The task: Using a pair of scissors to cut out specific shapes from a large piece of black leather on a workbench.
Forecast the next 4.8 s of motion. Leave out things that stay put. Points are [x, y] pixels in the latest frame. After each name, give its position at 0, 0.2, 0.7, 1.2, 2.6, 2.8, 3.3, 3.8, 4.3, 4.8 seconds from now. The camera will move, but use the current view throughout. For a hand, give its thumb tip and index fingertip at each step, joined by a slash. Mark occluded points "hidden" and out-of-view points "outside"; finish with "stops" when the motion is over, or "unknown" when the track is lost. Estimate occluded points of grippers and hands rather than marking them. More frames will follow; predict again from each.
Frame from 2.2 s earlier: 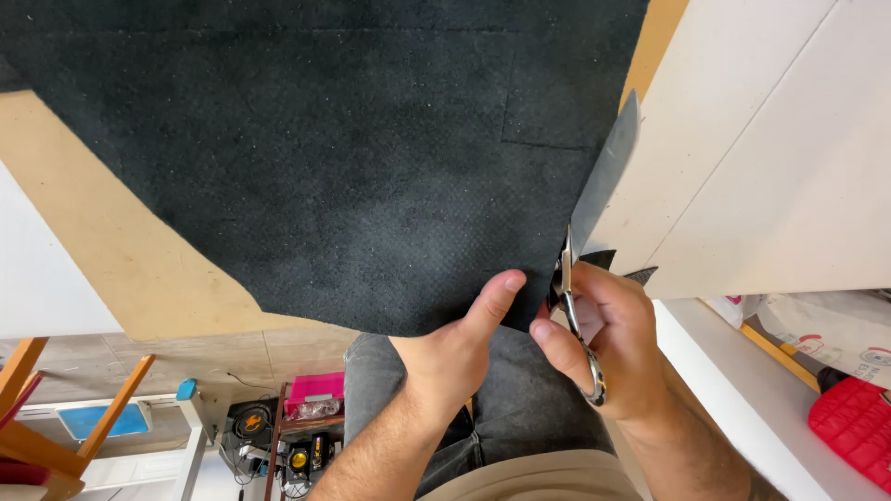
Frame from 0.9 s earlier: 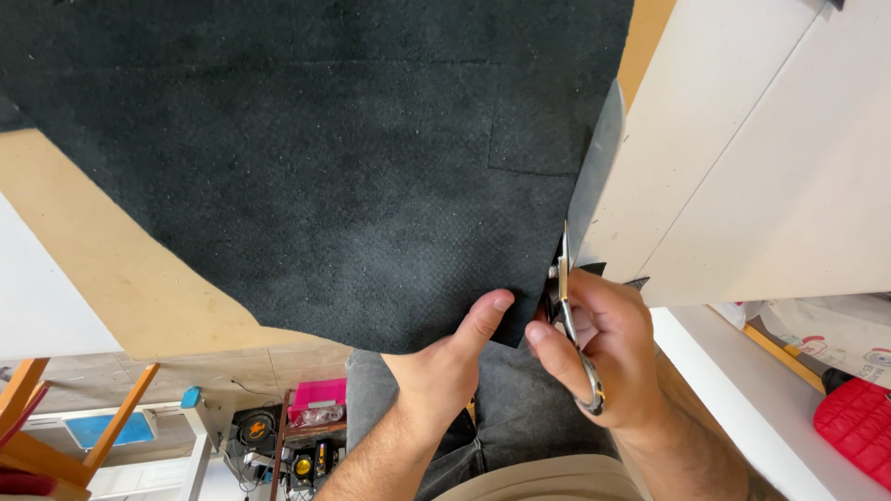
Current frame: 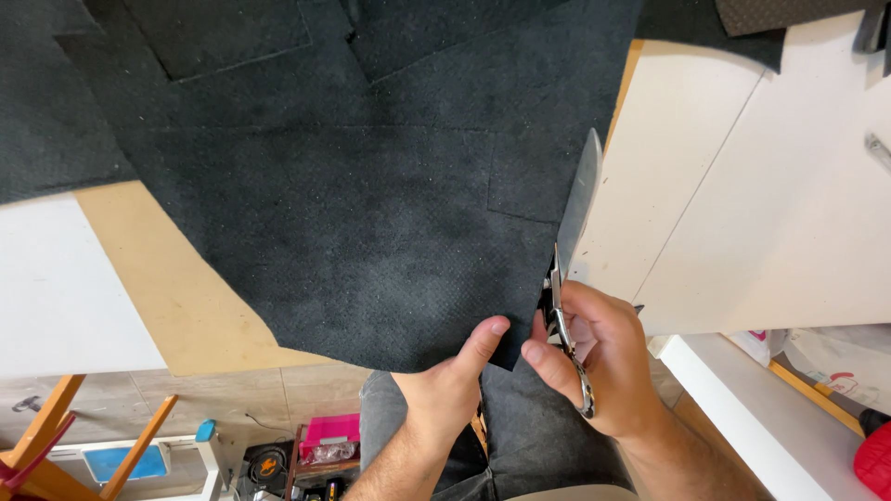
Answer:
large metal scissors: [558, 281] [557, 281] [576, 434] [533, 395] [476, 343] [477, 338] [483, 341] [479, 350] [476, 346] [468, 335]
black leather piece with notched edge: [362, 167] [362, 174] [371, 192] [308, 160] [322, 189] [324, 184] [308, 191] [335, 187] [310, 209] [319, 203]
left hand: [495, 327]/[465, 306] [494, 328]/[465, 309] [379, 356]/[375, 330] [378, 296]/[373, 309] [412, 322]/[414, 335] [413, 321]/[417, 328] [408, 329]/[396, 327] [402, 307]/[414, 336] [392, 333]/[350, 310] [396, 329]/[378, 322]
right hand: [530, 352]/[536, 336] [533, 342]/[528, 328] [586, 477]/[571, 467] [548, 460]/[523, 424] [478, 416]/[458, 364] [477, 413]/[460, 364] [485, 406]/[474, 381] [479, 414]/[463, 374] [476, 407]/[464, 376] [470, 407]/[450, 368]

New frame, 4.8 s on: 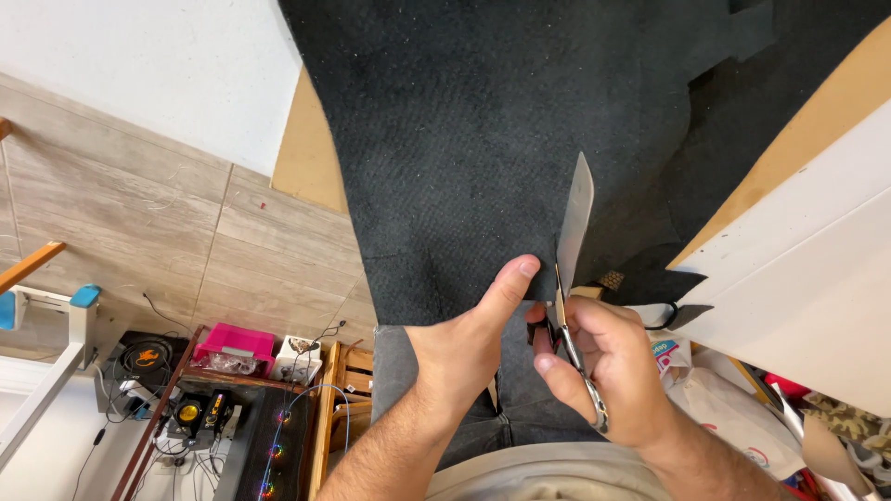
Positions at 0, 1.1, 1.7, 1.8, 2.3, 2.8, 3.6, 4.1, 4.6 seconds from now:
large metal scissors: [561, 299] [561, 305] [561, 318] [563, 316] [580, 324] [594, 338] [614, 329] [651, 293] [614, 285]
black leather piece with notched edge: [494, 118] [508, 122] [504, 114] [503, 108] [484, 126] [543, 191] [583, 166] [673, 145] [571, 75]
left hand: [521, 268]/[500, 257] [525, 280]/[496, 249] [455, 301]/[460, 312] [460, 253]/[475, 263] [481, 294]/[492, 301] [565, 359]/[560, 344] [593, 406]/[589, 305] [573, 229]/[600, 83] [686, 260]/[683, 189]
right hand: [545, 366]/[531, 325] [543, 358]/[537, 333] [548, 361]/[539, 341] [546, 365]/[538, 344] [563, 362]/[544, 334] [565, 365]/[551, 317] [596, 350]/[584, 325] [639, 344]/[619, 304] [600, 362]/[583, 320]

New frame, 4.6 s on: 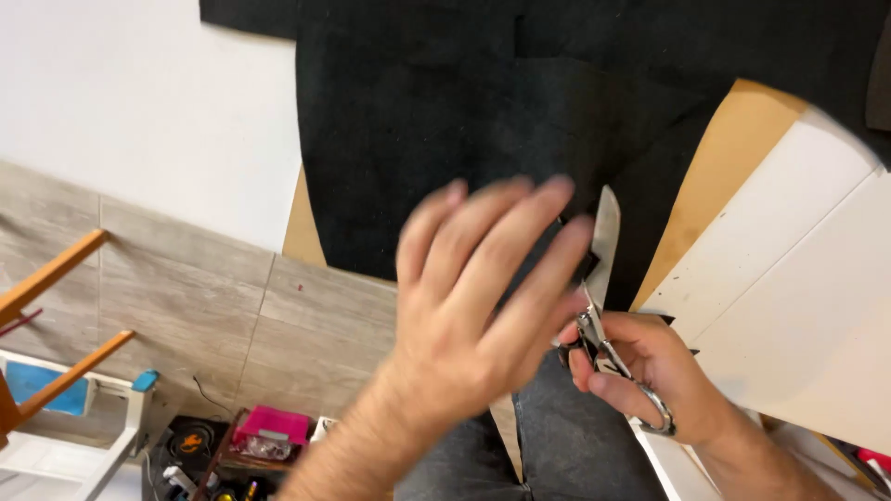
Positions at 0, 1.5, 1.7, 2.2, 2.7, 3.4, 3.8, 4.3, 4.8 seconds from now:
large metal scissors: [592, 309] [583, 271] [583, 269] [559, 310] [561, 301] [572, 280] [574, 279] [561, 276] [565, 281]
black leather piece with notched edge: [473, 146] [419, 133] [417, 130] [436, 167] [453, 178] [488, 190] [555, 231] [530, 241] [521, 248]
left hand: [595, 284]/[583, 224] [523, 319]/[528, 298] [522, 320]/[525, 297] [516, 331]/[518, 302] [531, 335]/[539, 315] [563, 364]/[559, 299] [556, 220]/[607, 97] [543, 231]/[590, 95] [544, 240]/[592, 96]
right hand: [587, 386]/[567, 346] [597, 327]/[586, 302] [597, 326]/[584, 304] [537, 354]/[529, 335] [529, 370]/[515, 345] [522, 360]/[528, 349] [523, 352]/[532, 343] [544, 348]/[550, 340] [535, 361]/[541, 353]

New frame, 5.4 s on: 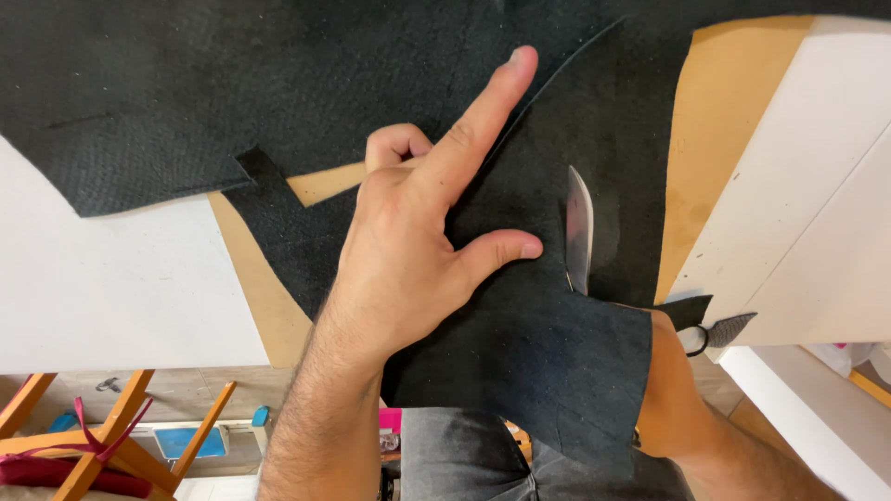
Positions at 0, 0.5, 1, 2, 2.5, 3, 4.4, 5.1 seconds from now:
large metal scissors: [579, 284] [576, 288] [571, 289] [600, 302] [564, 429] [584, 377] [527, 310] [598, 357]
black leather piece with notched edge: [498, 292] [501, 297] [491, 299] [459, 247] [408, 225] [341, 238] [362, 188] [344, 169]
left hand: [531, 274]/[522, 88] [542, 270]/[492, 79] [529, 257]/[467, 68] [420, 378]/[329, 358] [420, 377]/[387, 354] [429, 376]/[384, 336] [472, 267]/[492, 295] [478, 245]/[482, 300]
right hand: [571, 366]/[575, 358] [567, 369]/[571, 364] [570, 360]/[575, 355] [571, 370]/[552, 356] [570, 494]/[537, 450] [596, 434]/[572, 404] [527, 396]/[511, 337] [613, 428]/[585, 394]

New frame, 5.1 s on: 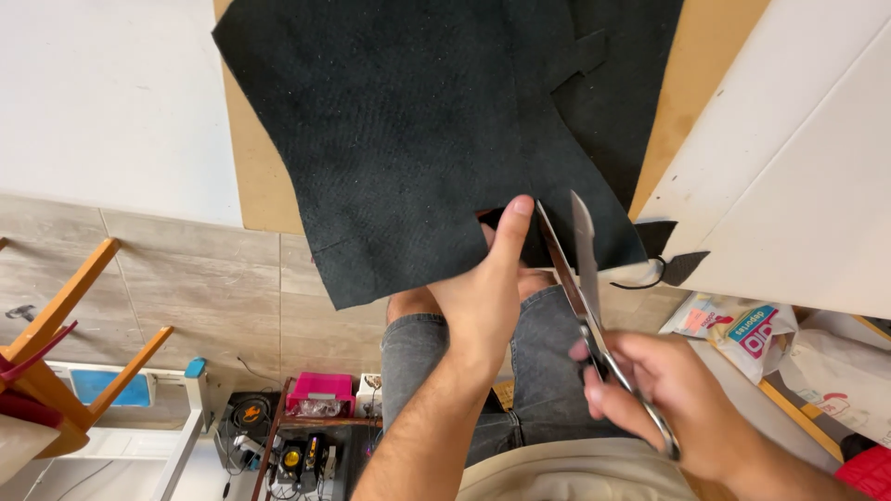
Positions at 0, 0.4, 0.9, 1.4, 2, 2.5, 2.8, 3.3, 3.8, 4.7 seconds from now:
large metal scissors: [590, 331] [559, 310] [556, 290] [559, 265] [558, 264] [560, 269] [562, 280] [570, 284] [578, 274] [580, 282]
black leather piece with notched edge: [418, 118] [417, 110] [413, 112] [430, 126] [426, 130] [451, 106] [459, 119] [465, 131] [463, 127] [460, 124]
left hand: [517, 208]/[510, 256] [507, 199]/[504, 212] [506, 187]/[508, 207] [519, 218]/[533, 247] [522, 222]/[527, 239] [538, 273]/[519, 236] [367, 272]/[292, 187] [419, 239]/[402, 141] [424, 246]/[395, 144] [426, 262]/[371, 146]
right hand: [596, 390]/[573, 364] [554, 372]/[536, 340] [550, 354]/[533, 318] [550, 334]/[537, 301] [547, 326]/[537, 296] [555, 329]/[547, 314] [553, 331]/[548, 317] [564, 337]/[555, 323] [573, 333]/[561, 305] [573, 335]/[566, 315]

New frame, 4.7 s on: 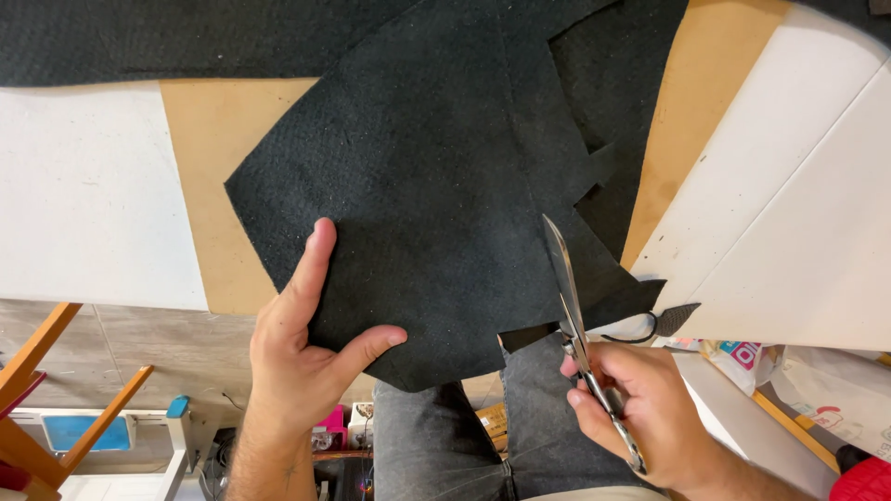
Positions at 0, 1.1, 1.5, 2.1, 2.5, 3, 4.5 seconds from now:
large metal scissors: [576, 340] [587, 337] [593, 346] outside hidden hidden hidden
black leather piece with notched edge: [425, 188] [439, 201] [427, 206] hidden hidden hidden hidden
left hand: [405, 345]/[325, 230] [413, 360]/[342, 247] [402, 382]/[297, 287] unknown
right hand: [575, 402]/[565, 378] [585, 399]/[577, 377] [592, 406]/[583, 379] outside unknown

